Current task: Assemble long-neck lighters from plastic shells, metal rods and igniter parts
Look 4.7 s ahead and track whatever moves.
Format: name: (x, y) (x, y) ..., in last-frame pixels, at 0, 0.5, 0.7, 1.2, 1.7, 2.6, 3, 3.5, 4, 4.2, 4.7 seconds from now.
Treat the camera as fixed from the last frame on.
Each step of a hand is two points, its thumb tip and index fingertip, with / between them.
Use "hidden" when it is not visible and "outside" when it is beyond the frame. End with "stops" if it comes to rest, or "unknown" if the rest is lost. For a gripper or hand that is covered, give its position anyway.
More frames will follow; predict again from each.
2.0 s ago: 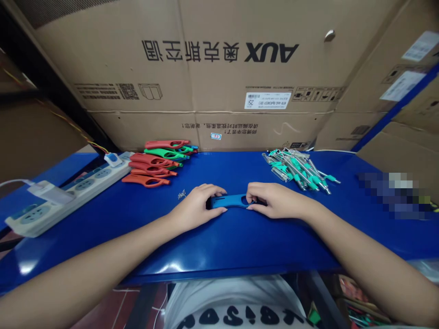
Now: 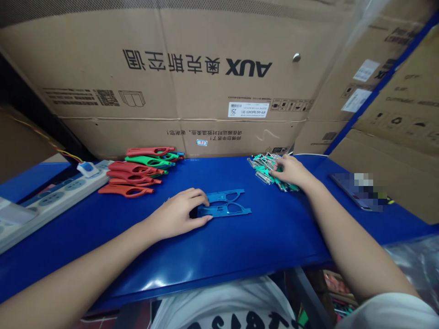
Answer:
green-tipped metal rod with igniter wires: hidden (277, 160) (274, 162) (249, 180) (246, 188) (253, 183) (255, 184) (253, 186) (253, 186) (252, 187) (253, 213)
left hand: (210, 217)/(210, 209) (210, 215)/(208, 209) (208, 213)/(207, 207) (209, 210)/(205, 199) (212, 207)/(215, 207) (221, 203)/(221, 210) (228, 198)/(228, 206) (222, 203)/(226, 207) (224, 207)/(225, 213) (221, 205)/(222, 209) (216, 209)/(220, 211)
right hand: (271, 172)/(276, 172) (270, 157)/(276, 160) (263, 160)/(269, 160) (242, 185)/(235, 179) (240, 192)/(231, 188) (246, 185)/(238, 185) (248, 186)/(240, 184) (247, 189)/(239, 184) (246, 191)/(241, 188) (247, 192)/(243, 191) (251, 214)/(251, 216)

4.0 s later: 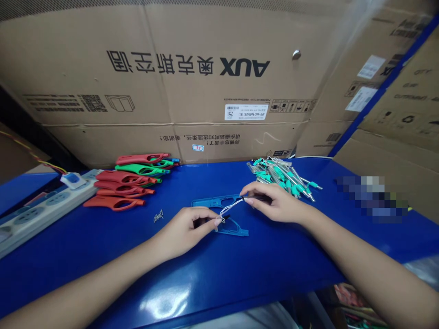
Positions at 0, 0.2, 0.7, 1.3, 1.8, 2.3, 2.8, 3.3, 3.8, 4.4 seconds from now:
green-tipped metal rod with igniter wires: (254, 196) (253, 198) (255, 227) (254, 226) (253, 228) (254, 228) (250, 223) (247, 222) stops
left hand: (222, 221)/(224, 227) (218, 219)/(220, 222) (213, 223)/(218, 225) (214, 224)/(216, 225) (214, 226)/(216, 226) (213, 226)/(212, 228) (210, 237)/(214, 230) (209, 235)/(220, 221) (213, 237)/(225, 233) (214, 238)/(224, 232)
right hand: (247, 202)/(241, 198) (247, 204)/(243, 202) (253, 229)/(253, 230) (250, 225)/(260, 230) (262, 225)/(260, 236) (259, 227)/(257, 235) (246, 227)/(245, 221) (234, 230)/(235, 226) (233, 229)/(229, 226) (233, 228)/(232, 224)

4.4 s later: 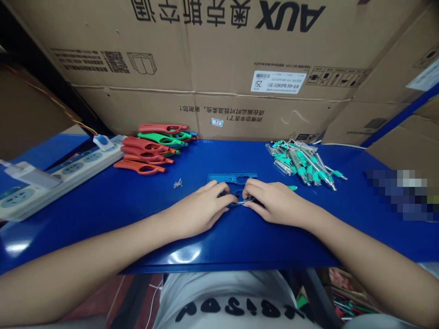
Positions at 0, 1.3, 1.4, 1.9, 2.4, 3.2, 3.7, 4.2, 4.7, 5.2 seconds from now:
right hand: (247, 203)/(245, 199) (251, 214)/(249, 205) (251, 214)/(247, 201) (250, 215)/(252, 208) (249, 207)/(248, 202) (251, 203)/(250, 208) (250, 203)/(249, 206) (251, 200)/(246, 202) stops

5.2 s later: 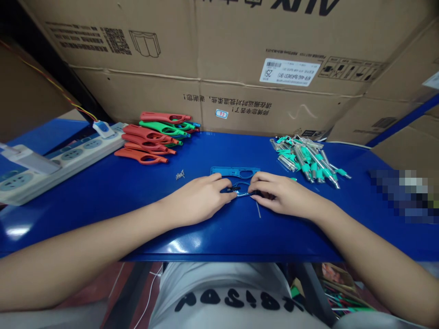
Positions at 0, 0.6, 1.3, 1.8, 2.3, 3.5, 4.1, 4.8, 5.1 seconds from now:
blue plastic lighter shell half: (239, 189) (238, 190) (238, 190) (238, 190) (236, 192) (236, 191) (232, 192) (231, 194) (230, 196)
green plastic trigger: hidden hidden hidden hidden hidden (260, 163) (240, 189) stops
left hand: (226, 200)/(237, 196) (224, 200)/(234, 197) (226, 200)/(235, 197) (226, 200)/(236, 197) (226, 202)/(238, 197) (228, 197)/(238, 187) (228, 198)/(234, 188) stops
right hand: (254, 197)/(250, 196) (251, 198)/(242, 197) (250, 198)/(242, 196) (250, 198)/(243, 198) (241, 189)/(245, 193) (265, 167)/(269, 168) (250, 190)/(249, 192) (245, 192)/(243, 195) (247, 194)/(246, 198)

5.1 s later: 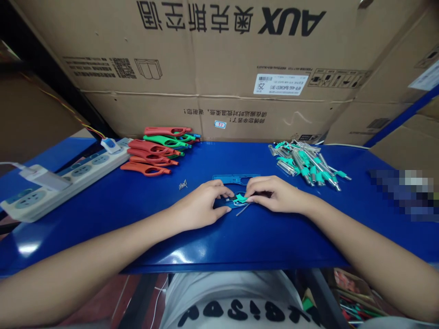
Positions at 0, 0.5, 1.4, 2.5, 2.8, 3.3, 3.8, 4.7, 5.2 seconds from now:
blue plastic lighter shell half: (232, 203) (232, 204) (234, 199) (236, 200) (236, 198) (239, 196) (237, 197) stops
clear lighter gas tank: hidden hidden hidden hidden hidden (286, 167) (285, 164) (272, 164) (238, 186)
left hand: (229, 209)/(236, 198) (229, 209)/(235, 199) (227, 208)/(241, 199) (223, 208)/(236, 205) (230, 206)/(238, 201) (228, 201)/(236, 198) (225, 202)/(236, 195) (232, 205)/(241, 188) (238, 197)/(243, 180)
right hand: (248, 201)/(248, 204) (249, 201)/(249, 207) (257, 204)/(245, 204) (253, 200)/(257, 199) (257, 205)/(260, 205) (301, 147)/(301, 149) (282, 167)/(287, 167) (277, 166)/(277, 168) (250, 187)/(253, 191)

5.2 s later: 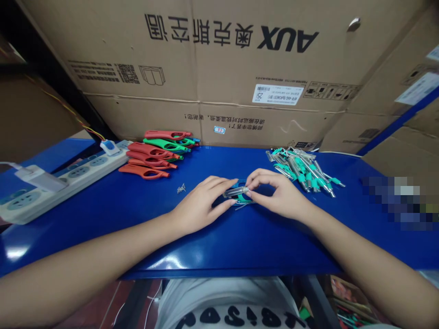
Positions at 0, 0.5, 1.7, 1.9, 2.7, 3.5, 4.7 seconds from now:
left hand: (236, 202)/(241, 185) (235, 205)/(239, 203) (233, 191)/(227, 202) (234, 192)/(230, 203) (235, 193)/(231, 204) (236, 195)/(234, 204) (238, 196)/(236, 205)
right hand: (248, 192)/(251, 196) (244, 204)/(244, 203) (242, 200)/(236, 199) (243, 197)/(237, 197) (244, 195)/(243, 199) stops

